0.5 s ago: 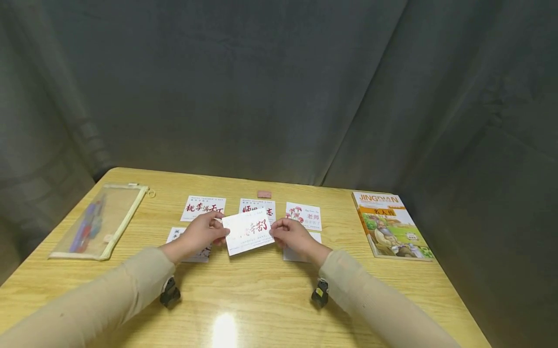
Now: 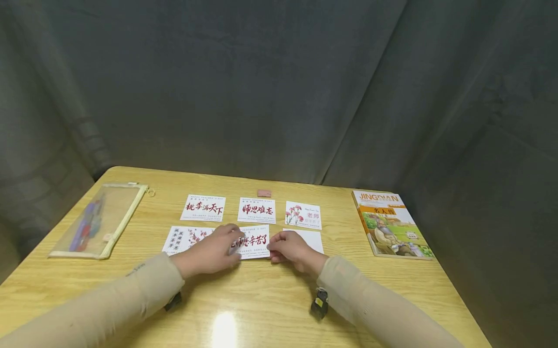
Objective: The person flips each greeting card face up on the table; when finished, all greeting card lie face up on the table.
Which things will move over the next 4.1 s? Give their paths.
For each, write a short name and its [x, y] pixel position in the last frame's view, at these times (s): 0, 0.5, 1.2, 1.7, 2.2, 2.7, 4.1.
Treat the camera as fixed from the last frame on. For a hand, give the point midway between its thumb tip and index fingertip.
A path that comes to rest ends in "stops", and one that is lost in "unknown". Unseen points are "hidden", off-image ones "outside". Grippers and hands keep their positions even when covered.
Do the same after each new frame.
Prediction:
left hand: [244, 248] [246, 264] [280, 245] [301, 265] [299, 264] [296, 256] [286, 226]
right hand: [270, 249] [270, 251] [328, 235] [329, 242] [326, 241] stops

